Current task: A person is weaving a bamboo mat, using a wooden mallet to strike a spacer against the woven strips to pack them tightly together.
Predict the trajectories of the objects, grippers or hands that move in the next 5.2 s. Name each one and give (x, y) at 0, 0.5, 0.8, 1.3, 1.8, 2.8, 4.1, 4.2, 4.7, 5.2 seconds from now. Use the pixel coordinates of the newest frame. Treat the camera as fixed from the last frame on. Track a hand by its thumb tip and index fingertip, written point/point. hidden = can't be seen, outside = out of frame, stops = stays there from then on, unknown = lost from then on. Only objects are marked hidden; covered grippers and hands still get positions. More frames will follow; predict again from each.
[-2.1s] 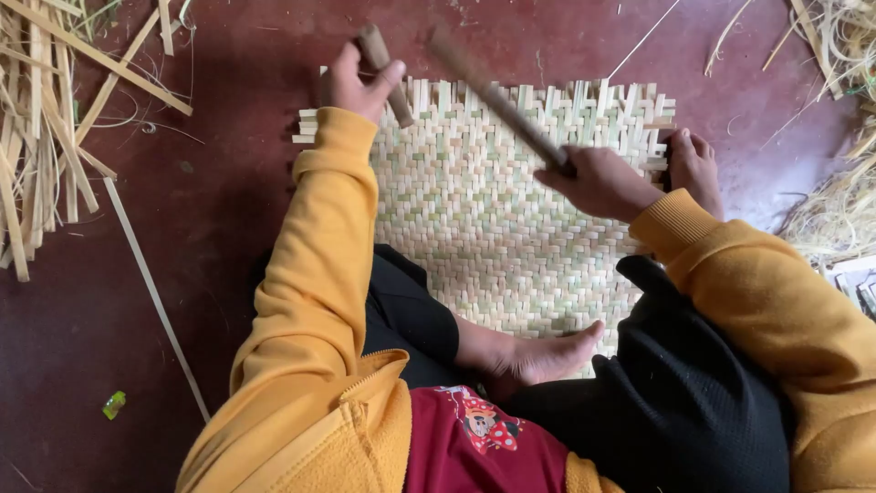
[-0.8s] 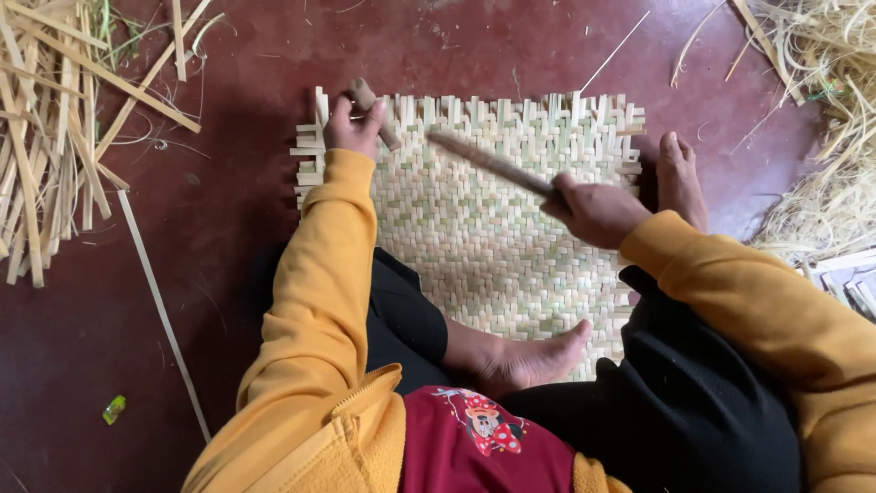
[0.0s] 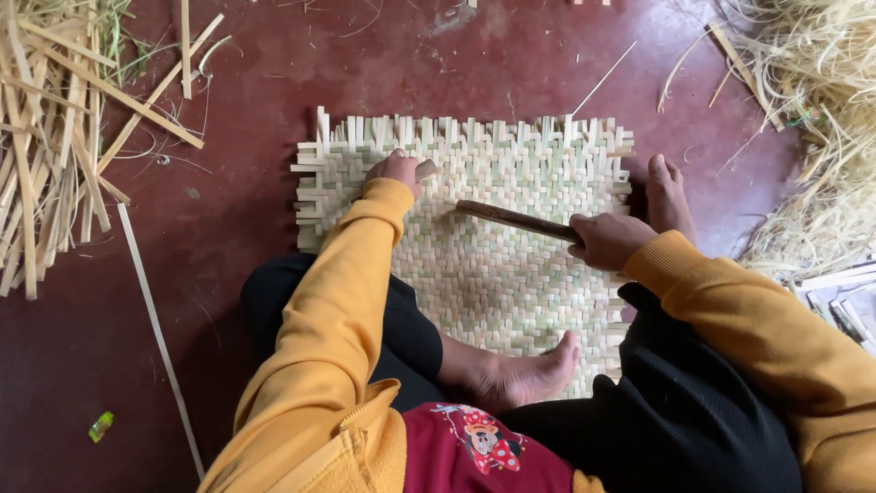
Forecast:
short wooden spacer peg: (422, 171) (438, 167) (439, 162) (260, 121) (286, 138) (413, 125) (425, 132) (434, 140) (397, 121) (401, 132)
long flat wooden mallet: (524, 223) (532, 224) (532, 223) (538, 207) (577, 202) (509, 184) (464, 118) (462, 115) (488, 59) (494, 53)
left hand: (416, 182)/(415, 174) (446, 175)/(437, 170) (438, 178)/(434, 172) (277, 117)/(244, 116) (282, 109)/(261, 110) (426, 139)/(406, 124) (437, 150)/(426, 134) (437, 159)/(428, 148) (406, 125)/(392, 117) (410, 139)/(398, 123)
right hand: (571, 251)/(581, 239) (579, 250)/(584, 239) (578, 250)/(582, 235) (581, 238)/(591, 227) (598, 232)/(619, 228) (552, 225)/(569, 209) (546, 153)/(528, 136) (528, 156)/(530, 138) (525, 141)/(535, 127) (510, 116)/(524, 103)

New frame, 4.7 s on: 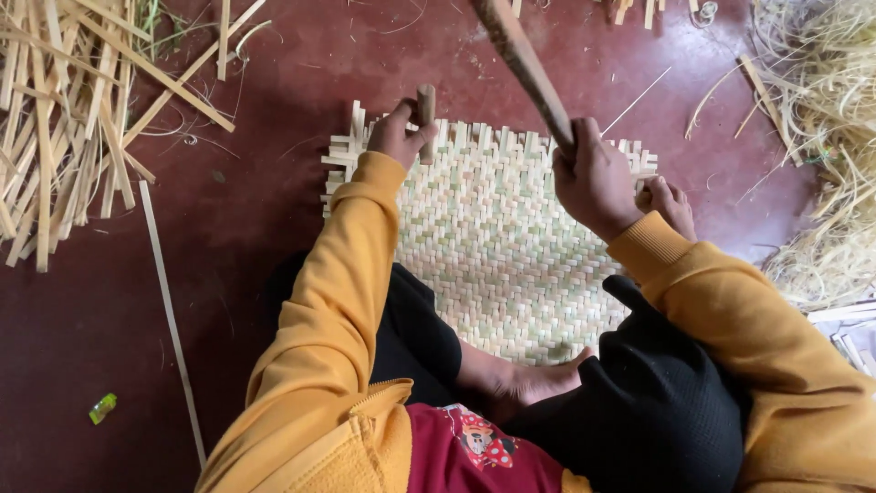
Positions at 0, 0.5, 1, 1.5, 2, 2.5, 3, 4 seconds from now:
short wooden spacer peg: (426, 123) (429, 134) (428, 131) (424, 132) (399, 131) (399, 134) (379, 122) (372, 131)
long flat wooden mallet: (527, 68) (536, 62) (479, 62) (504, 65) (542, 54) (459, 67) (488, 64) (498, 56)
left hand: (434, 127)/(421, 118) (438, 142)/(427, 125) (433, 142)/(425, 126) (429, 140)/(422, 126) (406, 142)/(398, 124) (407, 144)/(396, 129) (387, 137)/(381, 117) (377, 142)/(368, 119)
right hand: (557, 151)/(569, 138) (546, 126)/(561, 114) (533, 115)/(545, 117) (544, 129)/(552, 124) (535, 93)/(551, 90) (511, 138)/(511, 117) (519, 121)/(527, 117) (497, 111)/(503, 110)

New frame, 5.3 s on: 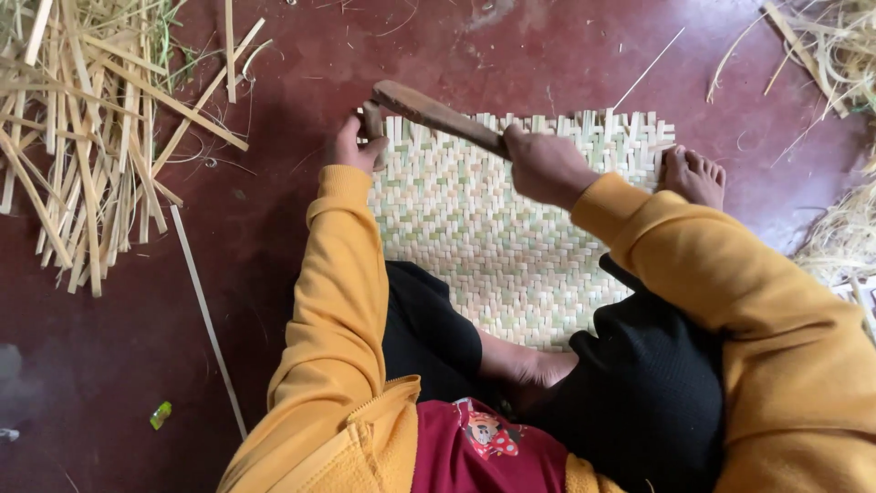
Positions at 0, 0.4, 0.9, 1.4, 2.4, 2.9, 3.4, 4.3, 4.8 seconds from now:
short wooden spacer peg: (375, 133) (353, 111) (450, 119) (632, 84) (636, 82) (642, 87) (638, 92) (629, 91) (608, 70)
long flat wooden mallet: (449, 120) (544, 202) (664, 68) (730, 57) (817, 31) (868, 17) (875, 25) (704, 44) (791, 28)
left hand: (386, 138)/(372, 126) (360, 104)/(339, 102) (474, 130)/(457, 118) (652, 82)/(630, 82) (644, 93)/(637, 78) (651, 97)/(646, 74) (645, 104)/(643, 81) (641, 98)/(637, 79) (607, 67)/(601, 59)
right hand: (516, 163)/(518, 148) (586, 231)/(608, 220) (653, 147)/(683, 143) (705, 144)/(730, 141) outside/(867, 34) (840, 27)/(856, 34) (844, 23)/(851, 46) (771, 93)/(779, 105) (792, 97)/(805, 95)

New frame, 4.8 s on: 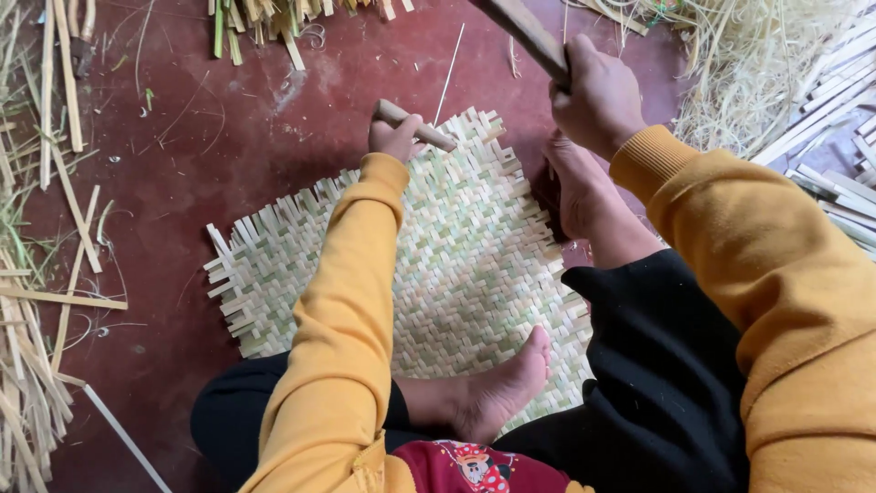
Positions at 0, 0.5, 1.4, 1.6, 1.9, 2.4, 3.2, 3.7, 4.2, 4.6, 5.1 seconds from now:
short wooden spacer peg: (416, 126) (431, 129) (441, 129) (442, 131) (443, 117) (454, 120) (459, 120) (465, 133) stops
long flat wooden mallet: (526, 30) (508, 34) (485, 33) (464, 89) (526, 18) (471, 64) (484, 62) (483, 89) (563, 3) (494, 87) (487, 59)
left hand: (414, 123)/(404, 121) (440, 132)/(427, 112) (450, 133)/(434, 105) (448, 130)/(440, 113) (453, 116)/(438, 100) (465, 120)/(452, 105) (467, 122)/(454, 102) (472, 131)/(463, 112) (470, 125)/(458, 110) (476, 128)/(458, 108) (471, 131)/(459, 115)
right hand: (565, 77)/(571, 72) (540, 72)/(546, 63) (526, 77)/(530, 78) (529, 110)/(541, 118) (555, 45)/(556, 33) (540, 82)/(552, 84) (543, 84)/(558, 85) (542, 106)/(555, 115) (586, 39)/(583, 4) (562, 118)/(566, 112) (561, 94)/(569, 98)

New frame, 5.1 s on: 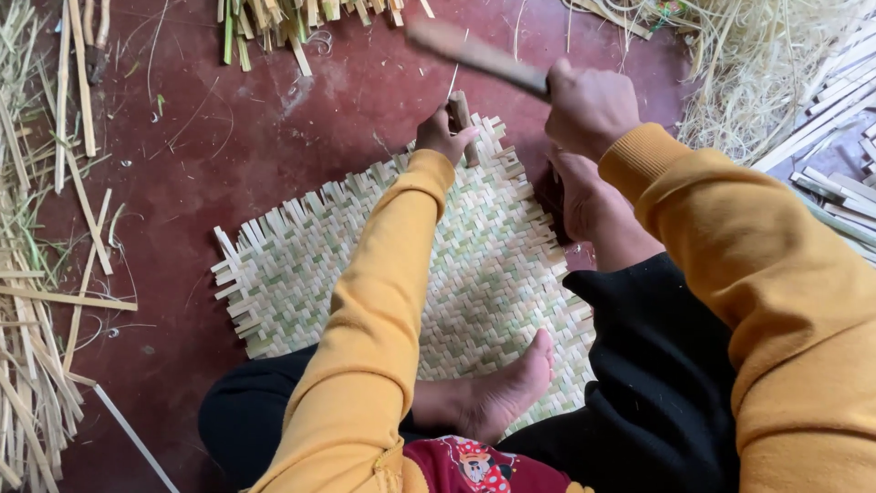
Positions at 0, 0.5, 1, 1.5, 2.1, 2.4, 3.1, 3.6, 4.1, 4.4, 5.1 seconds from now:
short wooden spacer peg: (464, 127) (437, 135) (439, 135) (443, 144) (418, 146) (423, 154) (421, 148) (409, 145) (390, 134) (405, 149) (408, 165)
long flat wooden mallet: (486, 60) (530, 22) (531, 28) (454, 106) (524, 24) (438, 117) (495, 40) (480, 172) (488, 145) (440, 98) (402, 77)
left hand: (471, 132)/(460, 116) (446, 141)/(437, 126) (446, 138)/(437, 117) (448, 140)/(440, 120) (425, 154)/(418, 135) (436, 150)/(417, 130) (432, 153)/(417, 134) (423, 149)/(406, 139) (407, 133)/(388, 130) (421, 153)/(402, 144) (419, 171)/(408, 153)
right hand: (561, 94)/(569, 97) (554, 55)/(548, 35) (539, 65)/(539, 59) (519, 121)/(536, 125) (539, 65)/(535, 47) (511, 141)/(513, 125) (538, 95)/(539, 86) (533, 196)/(555, 148) (544, 166)/(551, 149) (493, 147)/(511, 141) (475, 109)/(482, 100)

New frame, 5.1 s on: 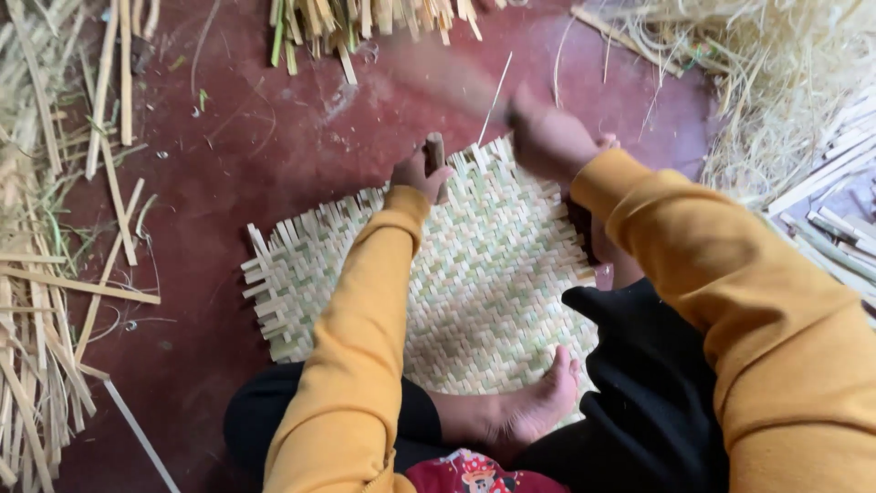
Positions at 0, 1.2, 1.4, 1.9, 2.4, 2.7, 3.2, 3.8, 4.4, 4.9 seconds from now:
short wooden spacer peg: (437, 167) (438, 163) (437, 163) (434, 176) (412, 171) (410, 172) (411, 180) (407, 170) (383, 183) (389, 185)
long flat wooden mallet: (452, 79) (538, 44) (446, 77) (446, 142) (507, 47) (493, 50) (420, 145) (429, 71) (473, 63) hidden
left hand: (447, 174)/(437, 155) (445, 177)/(432, 156) (446, 177)/(432, 156) (440, 181)/(432, 160) (417, 185)/(406, 163) (417, 185)/(406, 165) (415, 186)/(406, 166) (413, 187)/(405, 168) (393, 200)/(384, 185) (397, 200)/(385, 177)
right hand: (520, 120)/(527, 112) (519, 63)/(513, 47) (523, 123)/(523, 109) (518, 153)/(518, 149) (535, 91)/(530, 75) (492, 83)/(492, 64) (493, 148)/(489, 142) (499, 120)/(504, 123) (485, 82)/(478, 92) (480, 70)/(485, 81)

